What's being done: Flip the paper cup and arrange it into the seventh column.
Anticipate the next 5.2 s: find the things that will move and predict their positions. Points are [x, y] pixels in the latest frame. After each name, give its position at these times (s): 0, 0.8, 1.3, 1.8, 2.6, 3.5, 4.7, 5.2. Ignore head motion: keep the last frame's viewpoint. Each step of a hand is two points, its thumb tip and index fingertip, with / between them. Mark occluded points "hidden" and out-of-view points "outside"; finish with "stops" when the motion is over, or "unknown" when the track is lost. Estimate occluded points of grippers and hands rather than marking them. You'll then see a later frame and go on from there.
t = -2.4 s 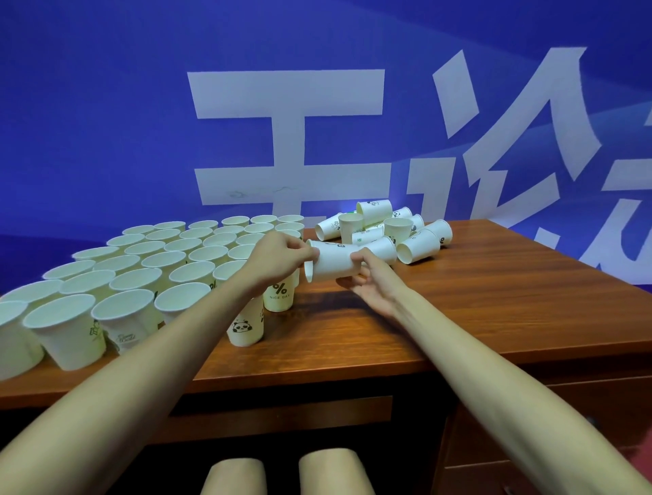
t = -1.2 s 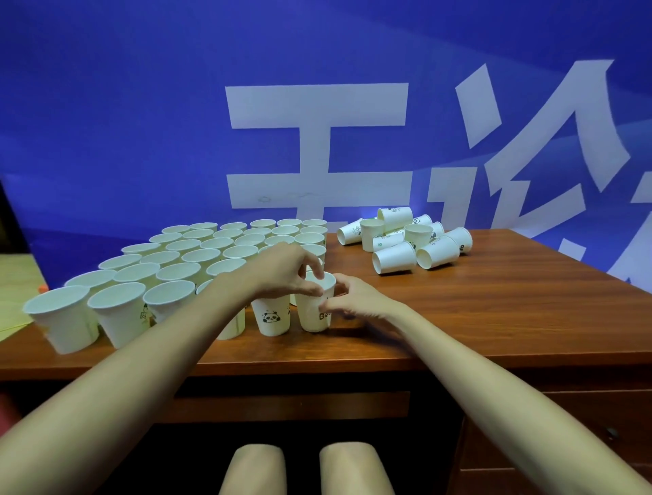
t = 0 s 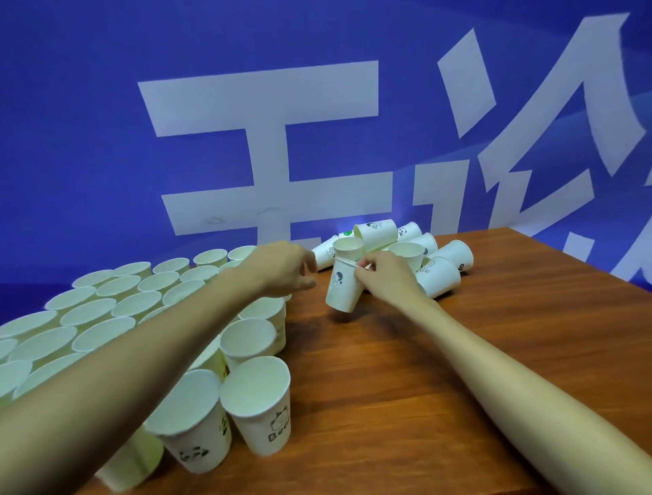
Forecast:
white paper cup with dark cartoon figure: [345, 285] [302, 252] [305, 244] stops
white paper cup with cartoon girl: [324, 254] [324, 254] [324, 254] [325, 252] [326, 250] [326, 250] [316, 226] [314, 238]
left hand: [317, 277]/[315, 267] [284, 253]/[281, 243] [296, 253]/[302, 237] [301, 251]/[304, 244] [301, 251]/[300, 253] [303, 251]/[295, 261] [308, 238]/[308, 194] [321, 243]/[311, 239]
right hand: [359, 272]/[354, 274] [313, 248]/[312, 251] [333, 229]/[332, 227] [326, 235]/[332, 228] [334, 228]/[338, 226] [320, 256]/[326, 251] [306, 226]/[316, 211] [302, 231]/[319, 198]

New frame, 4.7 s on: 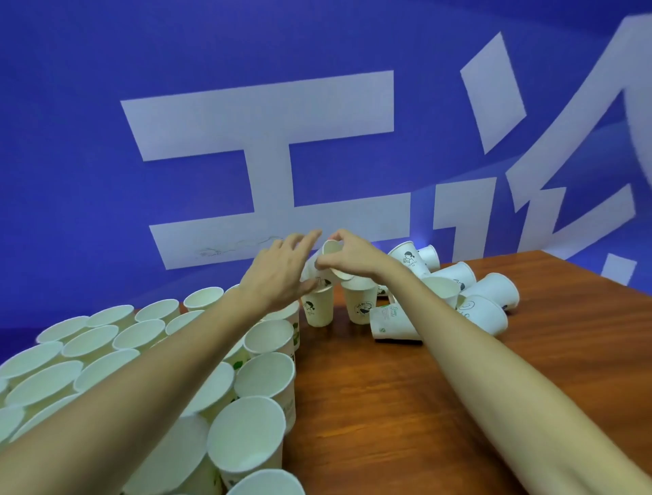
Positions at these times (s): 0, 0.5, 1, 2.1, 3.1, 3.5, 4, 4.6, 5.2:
white paper cup with cartoon girl: [328, 262] [328, 280] [331, 327] [323, 318] [322, 301] stops
white paper cup with cartoon drawing: [360, 300] [360, 300] [360, 300] [364, 282] [331, 289] [339, 308] [327, 358] [326, 352] [328, 362]
white paper cup with green leaves: [393, 322] [393, 322] [393, 322] [393, 322] [393, 322] [393, 322] [395, 327] [388, 318] [360, 250]
left hand: [319, 278]/[319, 225] [337, 284]/[324, 281] [331, 313]/[323, 308] [326, 306]/[323, 293] [320, 279]/[321, 270] [329, 305]/[333, 295] [330, 331]/[332, 325] [327, 336]/[327, 330] [336, 303]/[334, 275]
right hand: [317, 262]/[327, 242] [313, 271]/[331, 228] [327, 298]/[328, 261] [374, 279]/[362, 275] [355, 266]/[332, 233] [376, 310]/[359, 283] [381, 335]/[355, 310] [357, 314]/[352, 286] [382, 230]/[394, 230]

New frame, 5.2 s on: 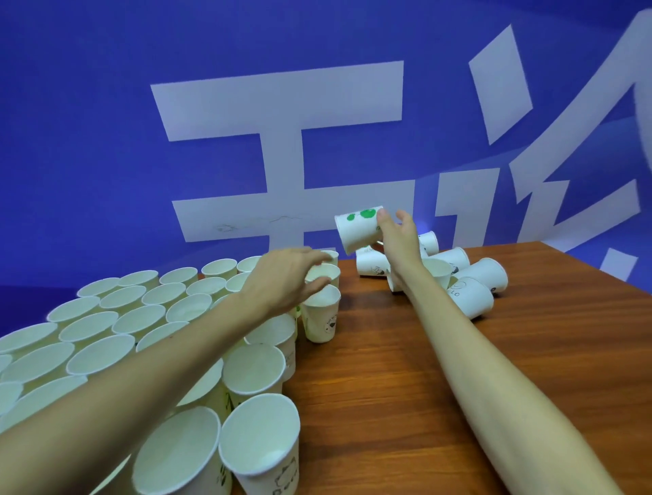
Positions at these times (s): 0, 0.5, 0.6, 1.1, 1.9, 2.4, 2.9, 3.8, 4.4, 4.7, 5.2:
white paper cup with green leaves: [360, 229] [359, 264] [363, 273] [352, 342] [322, 353] [322, 348] [321, 346] [319, 330] stops
white paper cup with HELLO smiley: [471, 298] [471, 298] [471, 298] [471, 298] [471, 298] [457, 308] [456, 305] [333, 404] [313, 421] [319, 421] [319, 421]
white paper cup with panda print: [438, 272] [438, 272] [438, 272] [438, 272] [438, 272] [438, 272] [438, 272] [438, 272] [438, 272] [438, 272] [426, 287]
left hand: [333, 272]/[334, 248] [367, 268]/[360, 215] [370, 274]/[367, 223] [364, 341]/[375, 297] [342, 347]/[353, 303] [339, 345]/[353, 303] [340, 338]/[349, 296] [282, 363]/[291, 343] [295, 345]/[306, 334] [301, 330]/[312, 324] [311, 315]/[321, 313]
right hand: [380, 211]/[393, 212] [380, 264]/[361, 267] [382, 275]/[363, 278] [372, 319]/[358, 321] [386, 300]/[375, 291] [465, 287]/[474, 272] [469, 288]/[462, 290] [352, 384]/[339, 389] [342, 376]/[315, 355] [392, 301]/[386, 278] [424, 278]/[421, 266]

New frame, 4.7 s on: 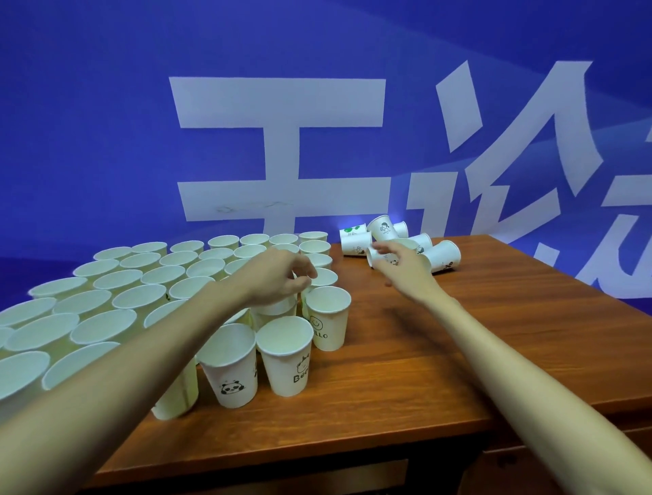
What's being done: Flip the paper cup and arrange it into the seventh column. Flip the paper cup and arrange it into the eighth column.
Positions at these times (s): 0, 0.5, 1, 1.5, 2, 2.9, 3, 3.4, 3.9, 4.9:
white paper cup with panda print: [404, 248] [400, 259] [400, 262] [389, 253] [362, 252] [364, 308] [354, 329] [337, 346] stops
left hand: [310, 275]/[317, 274] [317, 266]/[323, 267] [325, 262]/[328, 263] [330, 255]/[331, 257] [358, 248]/[363, 223] [370, 295]/[366, 294] [364, 315]/[363, 312] [347, 345]/[344, 340] [341, 279]/[335, 284] [331, 249]/[332, 240]
right hand: [376, 261]/[371, 245] [399, 251]/[396, 243] [403, 251]/[396, 249] [398, 245]/[389, 239] [377, 244]/[367, 243] [391, 278]/[383, 289] [392, 284]/[385, 305] [385, 281]/[375, 314] [400, 255]/[388, 280] [397, 246]/[393, 248]

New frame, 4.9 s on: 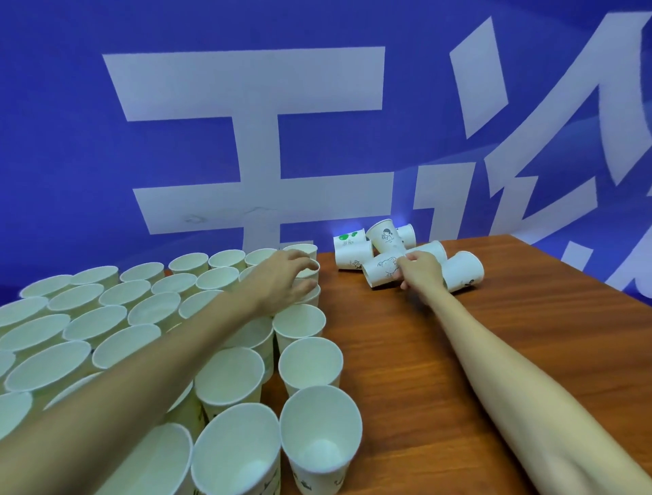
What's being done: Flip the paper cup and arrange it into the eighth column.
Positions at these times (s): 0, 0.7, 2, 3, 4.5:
white paper cup with line drawing: [384, 268] [332, 246] [341, 253] stops
white paper cup with small dark print: [354, 255] hidden [360, 255] [363, 218] [350, 286]
left hand: [318, 276]/[320, 262] [310, 257]/[306, 244] [315, 264]/[312, 251] [316, 263]/[313, 251] [351, 280]/[350, 274]
right hand: [404, 261]/[398, 263] [336, 237]/[340, 237] [368, 263]/[366, 268] [374, 216]/[370, 215] [385, 249]/[371, 241]

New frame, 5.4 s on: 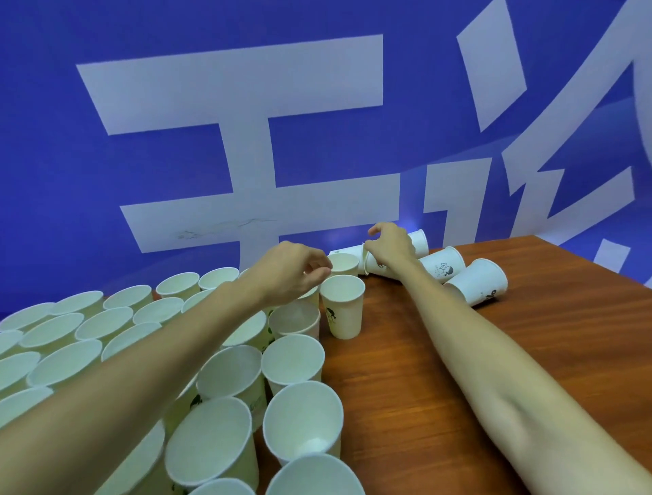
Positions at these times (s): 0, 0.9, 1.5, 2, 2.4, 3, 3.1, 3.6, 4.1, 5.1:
white paper cup with green leaves: [349, 254] [346, 229] [358, 237] [373, 290] [372, 314] [352, 344] [351, 342] [350, 339] [350, 346] [350, 346]
white paper cup with black marking: [479, 283] [479, 283] [479, 283] [479, 283] [479, 283] [479, 283] [479, 283] [479, 283] [472, 285] [449, 273]
left hand: [330, 267]/[332, 263] [321, 270]/[327, 264] [366, 274]/[370, 244] [377, 284]/[382, 255] [375, 307]/[369, 294] [359, 334]/[361, 320] [360, 336]/[360, 321] [361, 323]/[358, 308] [374, 313]/[380, 308] [397, 325]/[397, 313]
right hand: [369, 244]/[367, 234] [373, 228]/[371, 212] [390, 224]/[385, 208] [404, 262]/[395, 250] [424, 286]/[416, 273] [404, 325]/[391, 337] [404, 324]/[391, 336] [434, 296]/[426, 311] [495, 268]/[489, 265] [487, 271]/[478, 280]

